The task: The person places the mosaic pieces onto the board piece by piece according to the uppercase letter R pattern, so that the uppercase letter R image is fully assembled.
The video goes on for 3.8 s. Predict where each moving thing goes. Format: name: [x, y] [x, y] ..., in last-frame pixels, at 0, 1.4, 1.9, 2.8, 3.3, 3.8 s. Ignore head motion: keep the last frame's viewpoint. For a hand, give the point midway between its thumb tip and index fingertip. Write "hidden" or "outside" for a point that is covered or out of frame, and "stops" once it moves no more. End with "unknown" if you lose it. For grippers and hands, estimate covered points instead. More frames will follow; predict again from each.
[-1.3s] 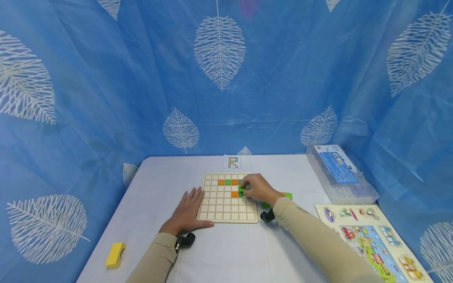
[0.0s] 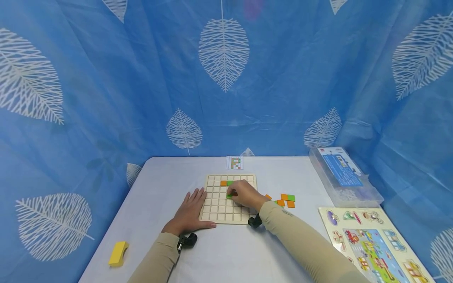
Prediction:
right hand: [231, 197] [233, 196] [243, 195] [267, 191] [282, 190] [291, 193]

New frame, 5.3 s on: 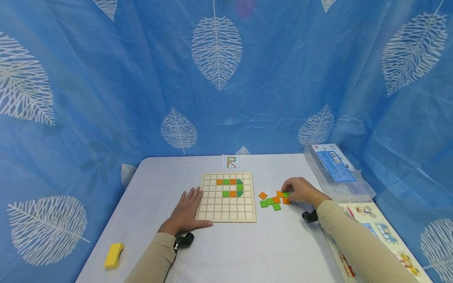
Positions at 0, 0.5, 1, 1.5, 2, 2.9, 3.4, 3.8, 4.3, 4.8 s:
green square tile: [287, 194] [286, 194] [284, 192] [273, 189] [261, 188] [241, 188] [230, 190] [225, 189] [221, 188] [220, 187]
right hand: [287, 198] [287, 197] [285, 194] [273, 191] [261, 189] [241, 190] [230, 190] [225, 189] [221, 188] [220, 188]

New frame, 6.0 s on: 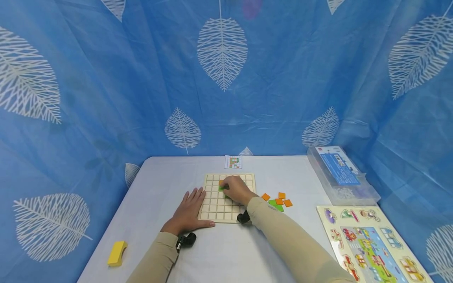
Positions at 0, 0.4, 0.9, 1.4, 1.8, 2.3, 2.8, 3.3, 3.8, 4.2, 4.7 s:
right hand: [223, 189] [229, 188] [239, 187] [249, 187] [256, 188] [260, 191] [263, 192] [264, 194] stops

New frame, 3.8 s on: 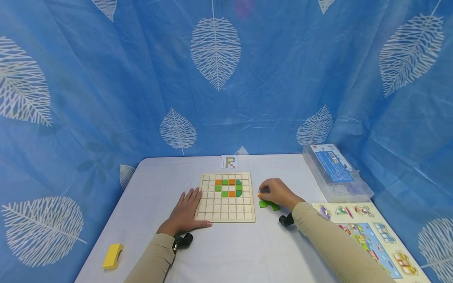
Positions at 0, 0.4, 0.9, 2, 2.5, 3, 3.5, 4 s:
orange square tile: [261, 196] [261, 195] [262, 194] [234, 191] [222, 193] [216, 194] stops
right hand: [261, 195] [260, 196] [260, 196] [234, 191] [220, 194] stops

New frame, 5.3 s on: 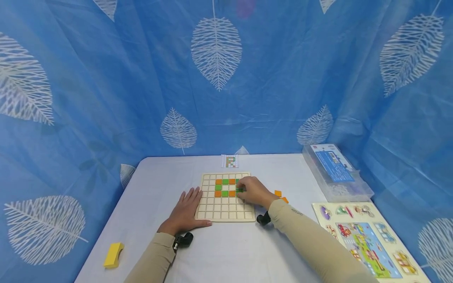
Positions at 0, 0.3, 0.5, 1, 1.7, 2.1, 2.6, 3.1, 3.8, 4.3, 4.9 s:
green square tile: [263, 203] [263, 203] [263, 203] [263, 203] [263, 203] [263, 203] [263, 203] [260, 200] [244, 196] [227, 199] [219, 201]
right hand: [238, 193] [246, 191] [251, 192] [257, 195] [259, 198] [260, 200] [263, 205] [260, 201] [244, 197] [226, 201] [218, 201]

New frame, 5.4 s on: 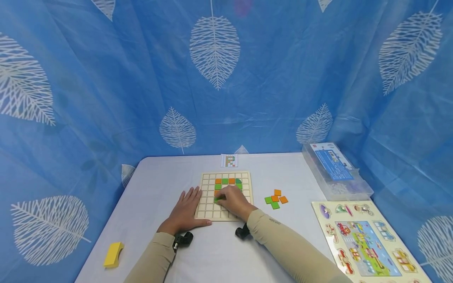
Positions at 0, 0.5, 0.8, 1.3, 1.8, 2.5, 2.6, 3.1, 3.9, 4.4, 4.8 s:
right hand: [217, 202] [217, 202] [217, 202] [226, 199] [245, 192] [267, 186] [270, 186] [278, 188] [278, 195] [276, 199] [275, 201]

